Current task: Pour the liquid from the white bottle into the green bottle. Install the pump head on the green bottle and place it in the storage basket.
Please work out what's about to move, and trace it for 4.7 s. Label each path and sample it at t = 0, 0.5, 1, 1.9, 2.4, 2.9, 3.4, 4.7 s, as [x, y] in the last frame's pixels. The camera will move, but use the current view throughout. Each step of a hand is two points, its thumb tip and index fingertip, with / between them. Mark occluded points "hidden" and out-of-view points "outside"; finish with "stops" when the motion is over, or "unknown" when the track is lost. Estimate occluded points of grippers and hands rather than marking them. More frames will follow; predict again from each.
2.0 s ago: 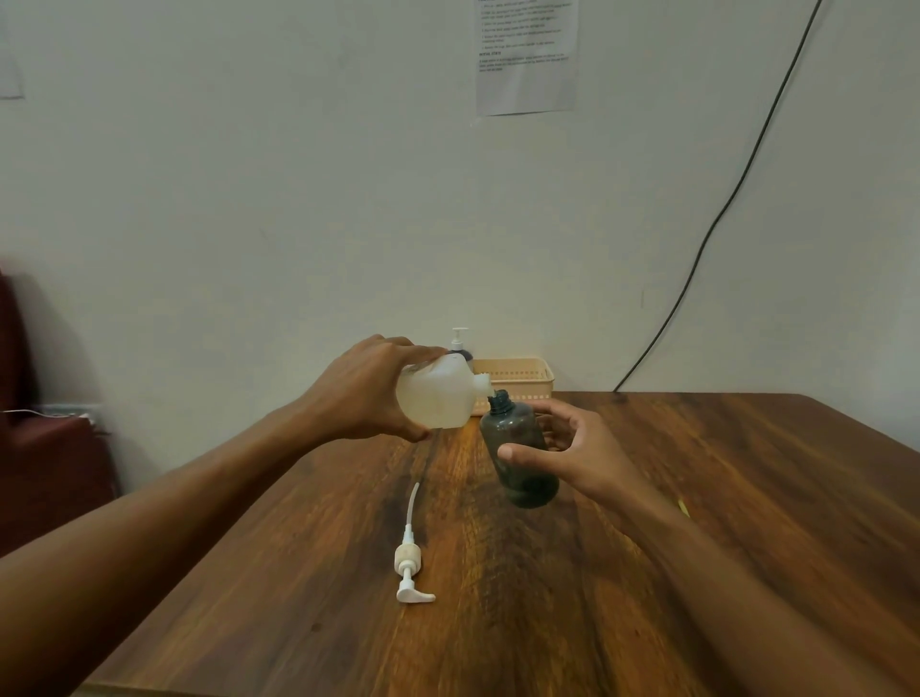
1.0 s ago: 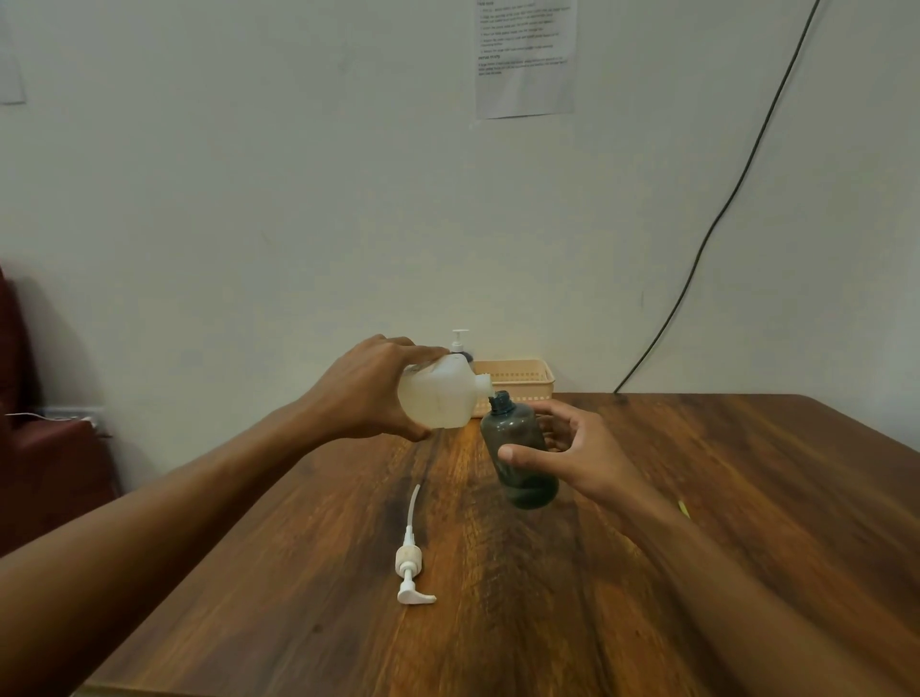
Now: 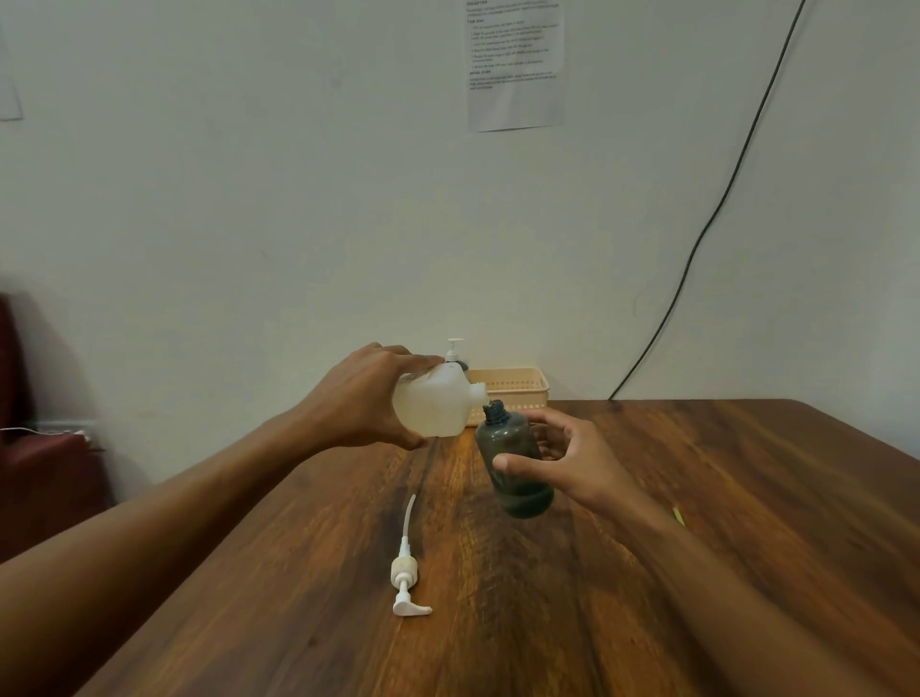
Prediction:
white translucent bottle: [434, 401] [435, 401] [434, 404] [406, 435] [380, 450] [348, 495] [343, 501] [340, 492]
green bottle: [513, 461] [512, 463] [515, 464] [514, 458] [520, 455] [519, 460] [521, 457] [506, 428]
left hand: [432, 438]/[440, 354] [431, 440]/[439, 355] [431, 439]/[439, 355] [437, 444]/[410, 374] [412, 444]/[370, 399] [377, 495]/[337, 443] [377, 502]/[331, 449] [528, 438]/[494, 379]
right hand: [498, 456]/[511, 413] [500, 460]/[508, 414] [500, 463]/[509, 416] [507, 458]/[516, 412] [515, 453]/[523, 408] [510, 460]/[520, 413] [514, 454]/[527, 409] [639, 485]/[608, 459]

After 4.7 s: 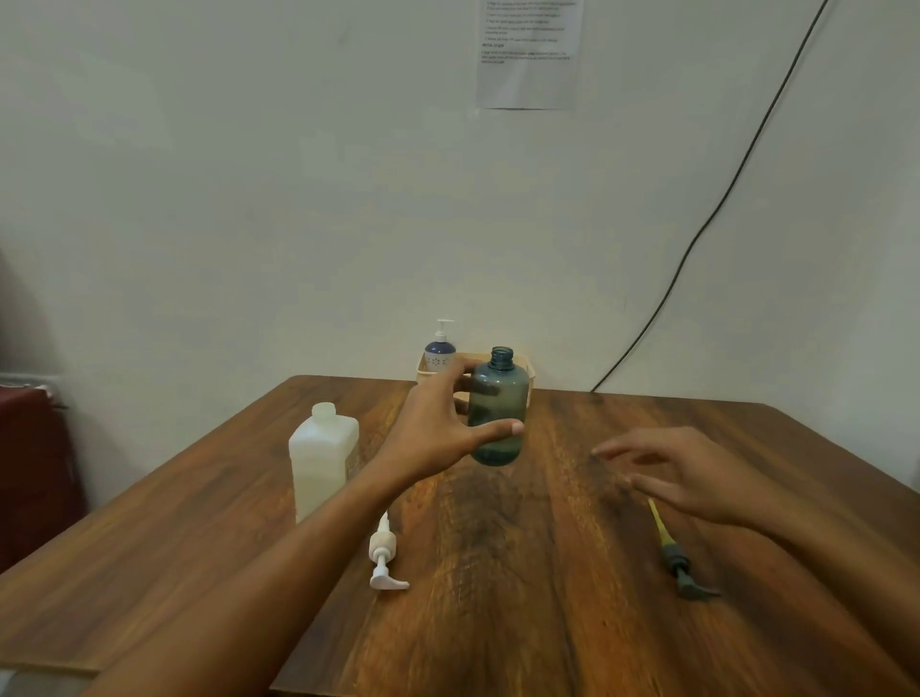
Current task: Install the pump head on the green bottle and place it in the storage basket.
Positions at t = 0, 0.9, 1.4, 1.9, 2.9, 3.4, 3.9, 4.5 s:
dark green pump head with yellow tube: [674, 558] [654, 463] [580, 251] [523, 303] [502, 338] [500, 335] [511, 334] [502, 334]
right hand: [622, 475]/[594, 448] [654, 467]/[624, 447] [597, 261]/[589, 229] [537, 314]/[526, 288] [496, 358]/[509, 343] [500, 349]/[485, 336] [489, 357]/[501, 343] [496, 335]/[487, 330]

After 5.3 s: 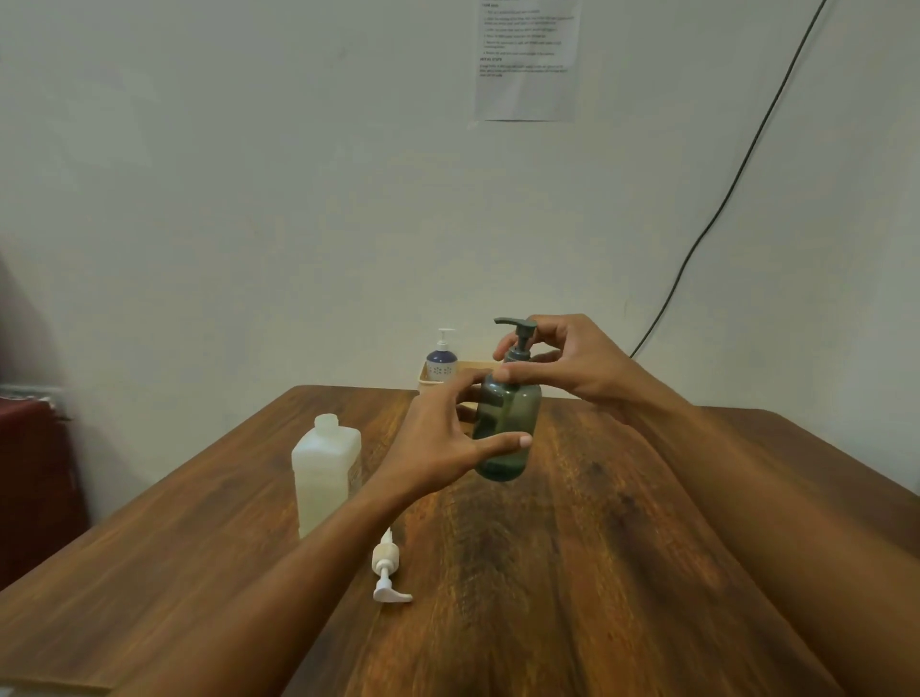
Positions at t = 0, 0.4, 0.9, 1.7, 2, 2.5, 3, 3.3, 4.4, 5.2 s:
green bottle: [506, 425] [506, 421] [510, 421] [511, 389] [528, 362] [532, 332] [519, 353] [513, 372] stops
dark green pump head with yellow tube: [519, 348] [517, 346] [518, 343] [516, 327] [532, 309] [534, 290] [516, 326] [510, 345] stops
left hand: [527, 431]/[501, 365] [529, 427]/[500, 362] [532, 426]/[499, 363] [533, 393]/[498, 351] [547, 364]/[512, 329] [544, 332]/[516, 307] [523, 357]/[507, 337] [514, 374]/[505, 359] [525, 349]/[509, 330] [503, 339]/[482, 293]
right hand: [495, 364]/[500, 354] [511, 357]/[494, 350] [503, 359]/[512, 364] [518, 355]/[517, 335] [531, 333]/[532, 316] [533, 309]/[537, 293] [522, 340]/[521, 327] [517, 354]/[513, 348] [546, 342]/[541, 326] [517, 309]/[513, 280]

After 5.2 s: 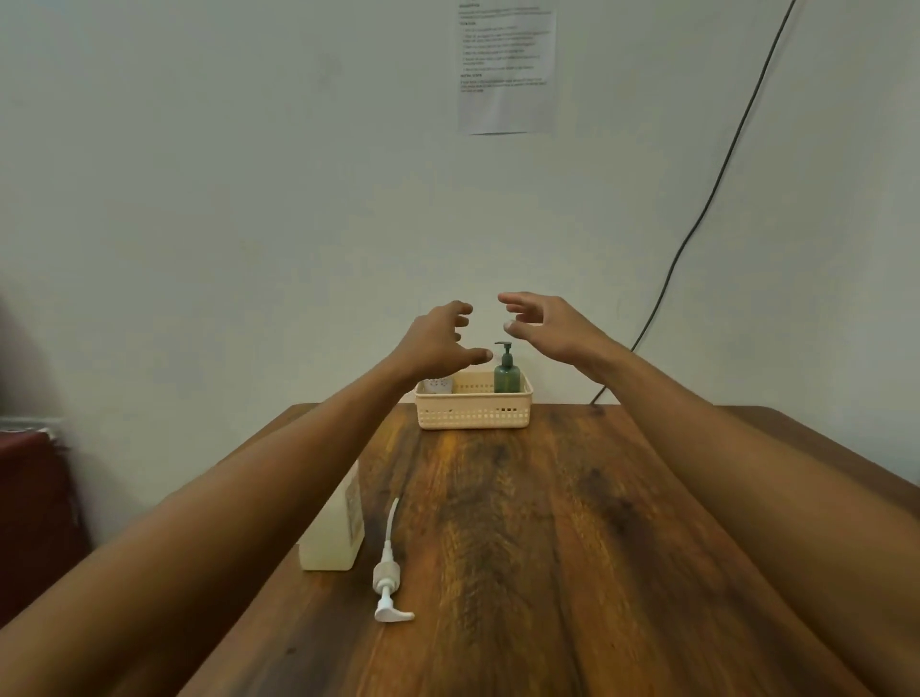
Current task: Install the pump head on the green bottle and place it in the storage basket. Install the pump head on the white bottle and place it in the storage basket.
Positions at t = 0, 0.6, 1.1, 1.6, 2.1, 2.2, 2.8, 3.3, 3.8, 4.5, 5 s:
white translucent bottle: [335, 529] [335, 529] [328, 503] [344, 495] [408, 491] [413, 489] [428, 480] [431, 477] [428, 477] [433, 484] [435, 487]
white pump head: [387, 575] [387, 575] [388, 585] [427, 379] [453, 267] [455, 272] [429, 375] [435, 387] [433, 391] [437, 401] [442, 400]
left hand: [493, 352]/[471, 306] [368, 418]/[336, 370] [352, 508]/[314, 449] [367, 495]/[331, 438] [436, 492]/[400, 423] [443, 492]/[405, 420] [454, 485]/[418, 412] [459, 476]/[424, 407] [457, 472]/[422, 407] [462, 485]/[422, 412] [463, 486]/[426, 412]
right hand: [506, 321]/[501, 293] [435, 474]/[403, 452] [389, 581]/[354, 577] [428, 396]/[419, 360] [453, 278]/[450, 245] [455, 287]/[452, 254] [432, 389]/[423, 361] [437, 405]/[426, 379] [437, 403]/[424, 379] [438, 419]/[421, 388] [432, 412]/[423, 394]

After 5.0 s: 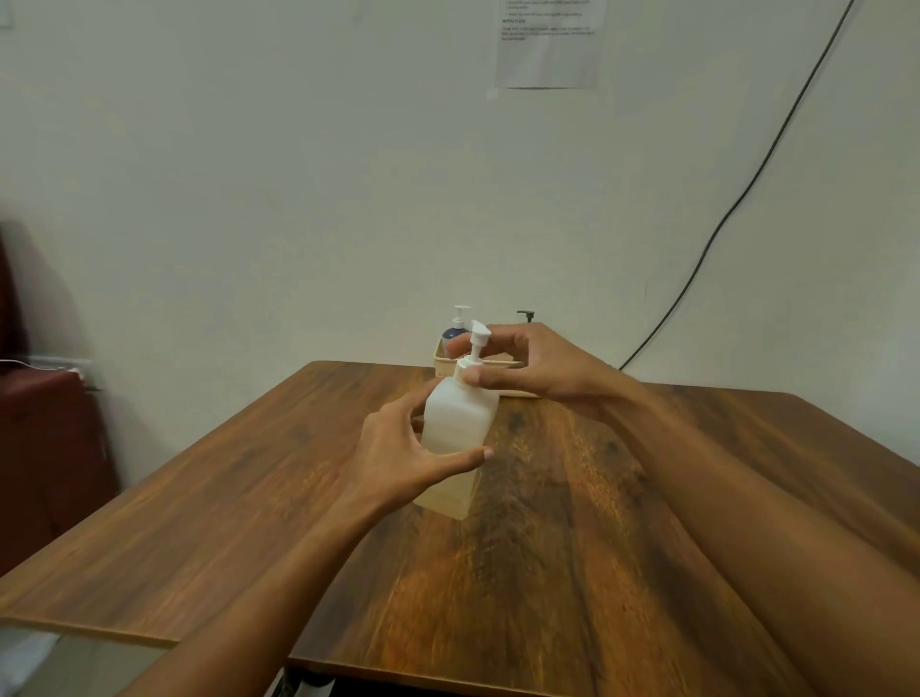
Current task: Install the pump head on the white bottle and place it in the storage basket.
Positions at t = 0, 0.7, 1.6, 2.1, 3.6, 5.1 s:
white translucent bottle: [457, 446] [464, 446] [473, 455] [470, 450] [563, 361] [638, 361]
white pump head: [471, 359] [479, 364] [489, 373] [486, 366] [571, 299] [643, 322]
left hand: [489, 444]/[453, 370] [497, 444]/[459, 369] [505, 452]/[473, 386] [502, 451]/[467, 379] [583, 345]/[559, 319] [631, 357]/[631, 348]
right hand: [461, 370]/[451, 352] [464, 380]/[466, 365] [477, 395]/[466, 378] [475, 387]/[476, 370] [575, 333]/[582, 307] [648, 351]/[655, 326]

